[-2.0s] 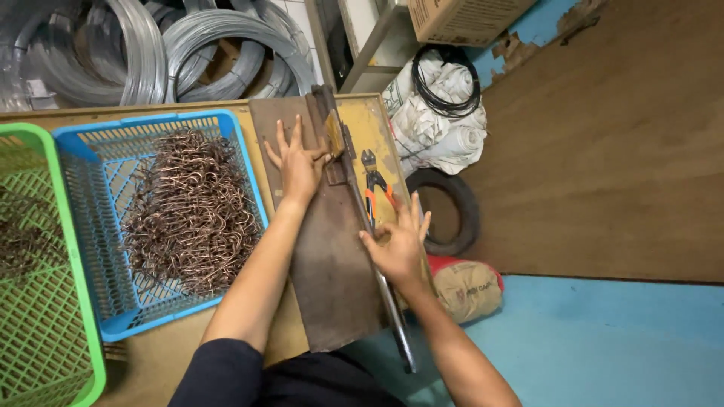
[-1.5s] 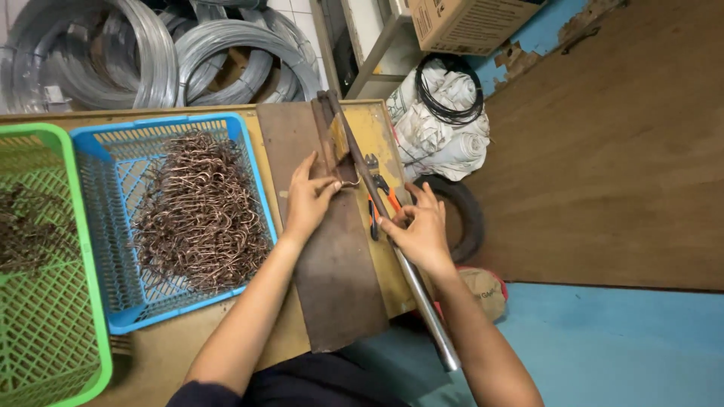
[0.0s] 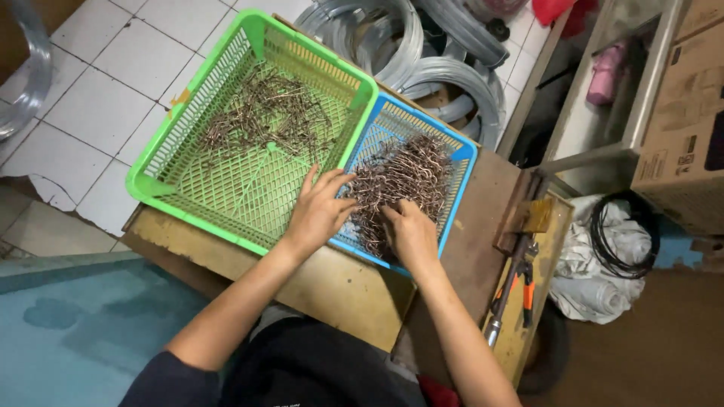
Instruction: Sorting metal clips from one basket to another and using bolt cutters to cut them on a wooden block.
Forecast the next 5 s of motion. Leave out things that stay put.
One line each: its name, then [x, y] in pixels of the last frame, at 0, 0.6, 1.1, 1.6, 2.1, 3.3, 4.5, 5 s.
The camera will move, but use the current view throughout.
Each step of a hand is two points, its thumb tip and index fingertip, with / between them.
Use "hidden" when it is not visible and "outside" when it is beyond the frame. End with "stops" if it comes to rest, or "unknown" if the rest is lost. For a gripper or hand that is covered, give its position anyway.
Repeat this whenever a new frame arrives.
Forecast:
long steel bending lever: [507, 289] [507, 289] [507, 289] [507, 289] [507, 289] [499, 302] [524, 304] [514, 304]
copper wire clip: hidden hidden [289, 145] [313, 143] [418, 184] [511, 224] [523, 231] [520, 232]
left hand: [357, 207]/[357, 207] [284, 176]/[281, 157] [267, 153]/[263, 131] [300, 141]/[310, 131] [403, 183]/[410, 180] [502, 219]/[505, 216] [514, 229]/[516, 224] [516, 229]/[520, 223]
right hand: [386, 222]/[383, 215] [298, 157]/[301, 152] [295, 154]/[299, 150] [321, 150]/[321, 144] [424, 194]/[431, 178] [508, 308]/[497, 315] [517, 309]/[518, 323] [514, 303]/[491, 303]

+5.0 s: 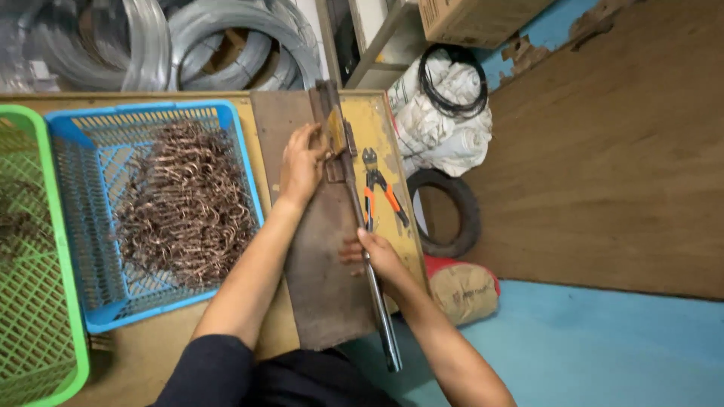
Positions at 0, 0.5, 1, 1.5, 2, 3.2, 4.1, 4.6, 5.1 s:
copper wire clip: [335, 154] [338, 153] [333, 152] [331, 155] [335, 156] [228, 274] hidden hidden hidden
left hand: [329, 154]/[329, 146] [333, 155]/[333, 151] [326, 149]/[332, 151] [329, 152]/[330, 150] [330, 159]/[330, 154] [216, 281]/[213, 274] [156, 167]/[154, 159] outside outside
right hand: [360, 228]/[348, 239] [364, 207]/[342, 250] [356, 208]/[342, 254] [345, 207]/[346, 244] [371, 209]/[355, 243] [249, 282]/[241, 259] [196, 171]/[195, 163] [24, 232]/[10, 227] outside

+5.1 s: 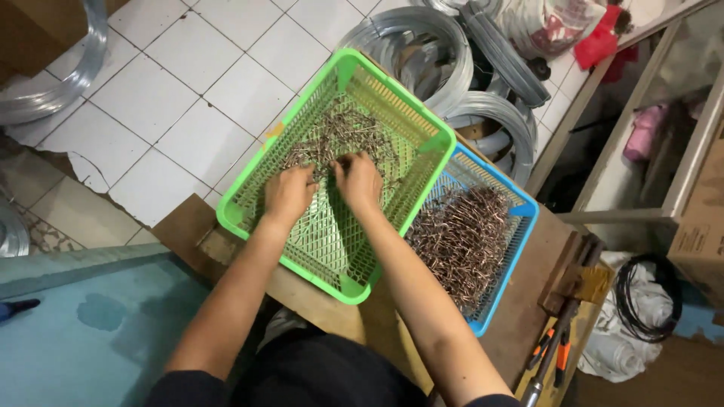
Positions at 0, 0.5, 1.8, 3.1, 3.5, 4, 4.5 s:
long steel bending lever: [546, 356] [546, 356] [546, 356] [589, 370] [567, 363] stops
copper wire clip: hidden [328, 177] [553, 278] [570, 290] [578, 293] stops
left hand: [318, 188]/[317, 172] [318, 188]/[321, 183] [535, 269]/[539, 265] [564, 289]/[564, 285] [575, 292]/[575, 290] stops
right hand: [333, 166]/[339, 164] [334, 176]/[338, 176] [563, 299]/[574, 294] [591, 384]/[577, 387] [564, 371]/[551, 371] [571, 371]/[555, 372] [590, 365]/[542, 357]

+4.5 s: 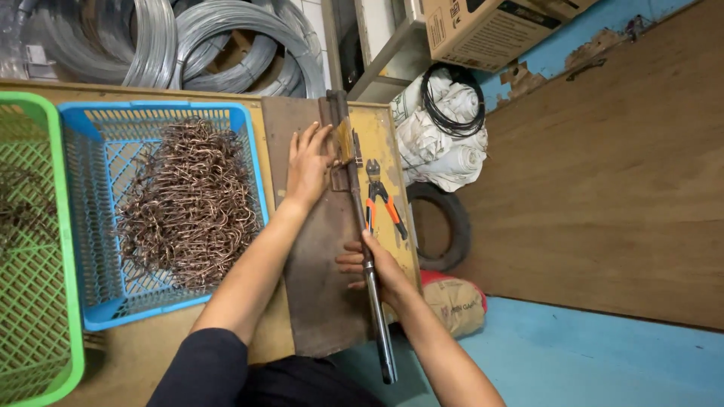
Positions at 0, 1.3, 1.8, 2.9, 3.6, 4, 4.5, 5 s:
copper wire clip: [342, 163] [339, 162] [340, 163] [220, 272] [200, 195] hidden hidden hidden
left hand: [338, 165]/[338, 164] [336, 155]/[339, 149] [335, 159]/[336, 155] [214, 278]/[213, 272] [187, 193]/[180, 190] [118, 232]/[118, 223] outside outside
right hand: [365, 229]/[345, 247] [356, 219]/[345, 257] [356, 245]/[369, 246] [350, 246]/[369, 238] [208, 201]/[212, 190] [142, 202]/[147, 195] outside outside

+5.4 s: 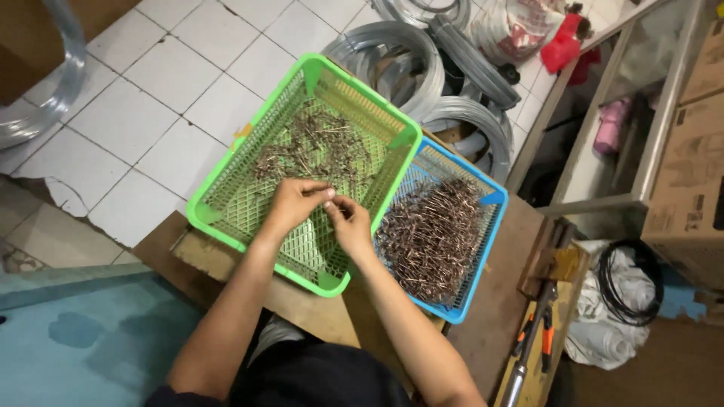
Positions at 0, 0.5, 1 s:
copper wire clip: [330, 198] [442, 222] [519, 276]
left hand: [334, 192]/[331, 185] [422, 231]/[431, 211] [505, 275]/[515, 271]
right hand: [325, 203]/[326, 199] [457, 222]/[455, 217] [532, 281]/[530, 276]

